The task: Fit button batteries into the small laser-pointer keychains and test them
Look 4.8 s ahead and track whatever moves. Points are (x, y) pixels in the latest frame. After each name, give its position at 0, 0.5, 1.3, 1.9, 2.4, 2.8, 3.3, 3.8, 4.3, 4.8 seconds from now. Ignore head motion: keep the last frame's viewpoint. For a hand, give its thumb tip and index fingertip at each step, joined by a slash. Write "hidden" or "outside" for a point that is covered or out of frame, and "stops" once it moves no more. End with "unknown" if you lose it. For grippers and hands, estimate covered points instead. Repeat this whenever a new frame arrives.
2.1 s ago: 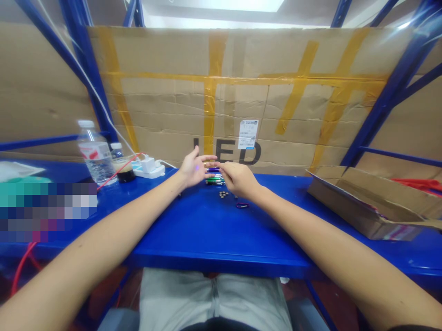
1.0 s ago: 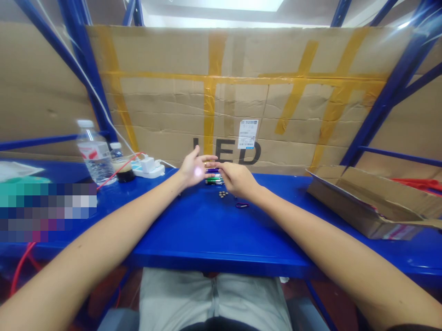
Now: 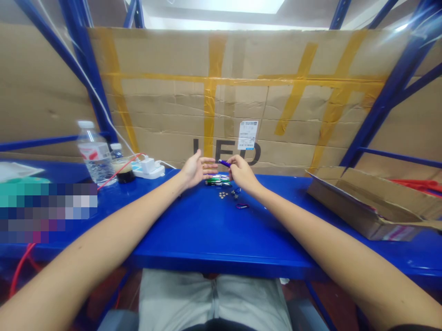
blue laser-pointer keychain: (226, 164) (218, 171) (217, 173) (218, 172) (220, 174) (219, 176) (219, 176) (219, 176) (219, 176) hidden
purple laser-pointer body: hidden hidden hidden (179, 195) (179, 195) (179, 194) (179, 193) (180, 191) (215, 172) (226, 172)
left hand: (199, 149)/(215, 159) (199, 149)/(215, 159) (198, 146)/(216, 157) (209, 149)/(217, 161) (215, 177)/(216, 176) (210, 185)/(210, 185) (210, 186)/(209, 186) (183, 197)/(185, 188) (215, 183)/(217, 171) (226, 177)/(227, 168)
right hand: (231, 165)/(228, 164) (221, 174)/(215, 172) (220, 177)/(216, 176) (221, 176)/(218, 170) (226, 178)/(224, 173) (230, 183)/(230, 187) (234, 184)/(232, 187) (235, 183)/(232, 185) (223, 175)/(227, 182) (223, 176)/(225, 178)

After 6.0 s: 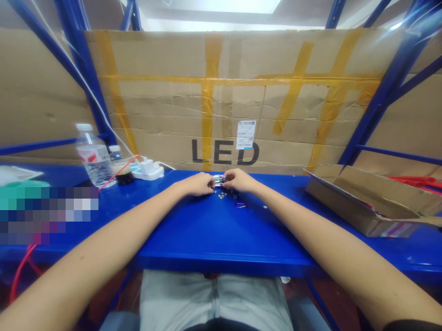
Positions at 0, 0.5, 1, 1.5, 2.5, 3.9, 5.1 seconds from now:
silver button battery: hidden (215, 190) (216, 190) (221, 174) (223, 172) hidden hidden
silver button battery: hidden hidden hidden hidden hidden (222, 193) (211, 189)
left hand: (212, 191)/(213, 191) (213, 193)/(215, 192) (213, 193)/(216, 193) (218, 181)/(219, 181) (221, 180)/(224, 180) (220, 192)/(224, 195) (206, 193)/(209, 192)

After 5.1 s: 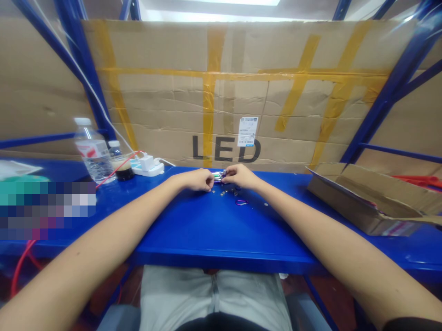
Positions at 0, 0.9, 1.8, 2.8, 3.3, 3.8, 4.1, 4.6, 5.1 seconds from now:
silver button battery: (211, 186) (221, 172) (225, 172) hidden hidden hidden hidden hidden hidden
silver button battery: (213, 192) (213, 192) (213, 192) (214, 190) (213, 189) (210, 191) (214, 185) (225, 173) (224, 172)
left hand: (207, 190)/(210, 189) (222, 180)/(220, 179) (224, 182)/(224, 181) (212, 190)/(215, 188) (211, 192)/(212, 191) (207, 193)/(209, 194) (210, 189)/(215, 187) (224, 181)/(227, 178) (223, 181)/(226, 178)

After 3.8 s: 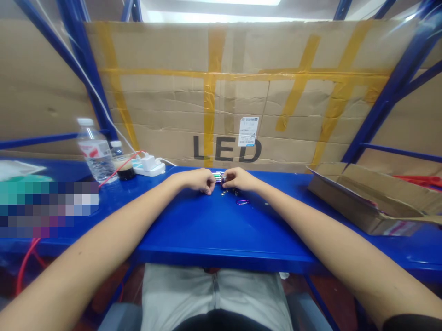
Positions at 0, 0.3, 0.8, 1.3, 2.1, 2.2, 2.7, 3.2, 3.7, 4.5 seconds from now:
purple laser-pointer body: (224, 178) (224, 178) (226, 178) (226, 178) (222, 174) (221, 173) (213, 168) (220, 166) (222, 167) (223, 169)
end cap with key chain: (235, 192) (235, 192) (235, 192) (235, 192) (235, 192) (235, 192) (235, 185) (229, 169) (229, 168) (230, 171)
silver button battery: (211, 190) (215, 185) (225, 172) (225, 171) hidden hidden hidden hidden hidden hidden
left hand: (208, 193)/(210, 193) (211, 189)/(216, 186) (225, 180)/(228, 178) (224, 181)/(227, 178) (224, 179)/(218, 179) (223, 177)/(219, 178) (216, 166)/(214, 166) (221, 171)/(223, 167) (223, 170)/(226, 171) (225, 173)/(225, 176)
right hand: (224, 187)/(226, 183) (225, 188)/(223, 184) (225, 188)/(223, 184) (224, 187)/(221, 184) (224, 183)/(223, 183) (223, 182)/(222, 182) (236, 184)/(231, 185) (230, 168)/(230, 169) (230, 167)/(229, 167) (228, 174)/(235, 180)

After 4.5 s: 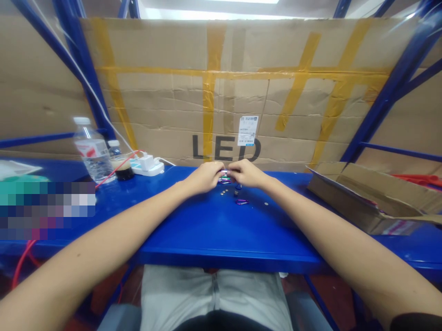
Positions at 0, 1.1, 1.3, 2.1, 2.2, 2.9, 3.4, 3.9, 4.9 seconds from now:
left hand: (224, 173)/(224, 176) (225, 171)/(226, 172) (226, 174)/(226, 172) (225, 174)/(226, 178) (225, 175)/(227, 178) (227, 172)/(229, 174) (228, 171)/(229, 173) (227, 170)/(230, 173) (219, 168)/(222, 166)
right hand: (228, 173)/(234, 180) (229, 175)/(233, 178) (230, 177)/(235, 179) (229, 176)/(235, 180) (230, 177)/(235, 180) (233, 173)/(236, 175) (234, 173)/(235, 176) (234, 171)/(237, 173) (243, 201)/(244, 197)

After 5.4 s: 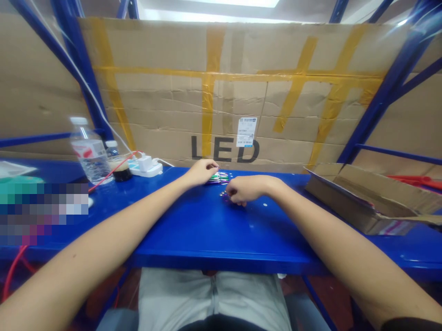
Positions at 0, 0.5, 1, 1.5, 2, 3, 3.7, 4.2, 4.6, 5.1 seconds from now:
purple laser-pointer body: (212, 167) (214, 174) (215, 175) (216, 175) (215, 175) (211, 174) (213, 174) stops
purple carabiner clip: (229, 195) (229, 177) (227, 179) stops
left hand: (217, 169)/(219, 170) (215, 178)/(217, 176) (214, 179)/(220, 179) (213, 179)/(219, 179) (213, 178)/(216, 178) (210, 178)/(214, 177) (213, 179)/(217, 179) (216, 179)/(220, 181) (216, 178)/(223, 181) (213, 179)/(219, 182)
right hand: (235, 200)/(238, 202) (234, 179)/(230, 180) (231, 182)/(230, 187) (228, 184)/(223, 186) (226, 183)/(226, 186) (226, 183)/(222, 186) stops

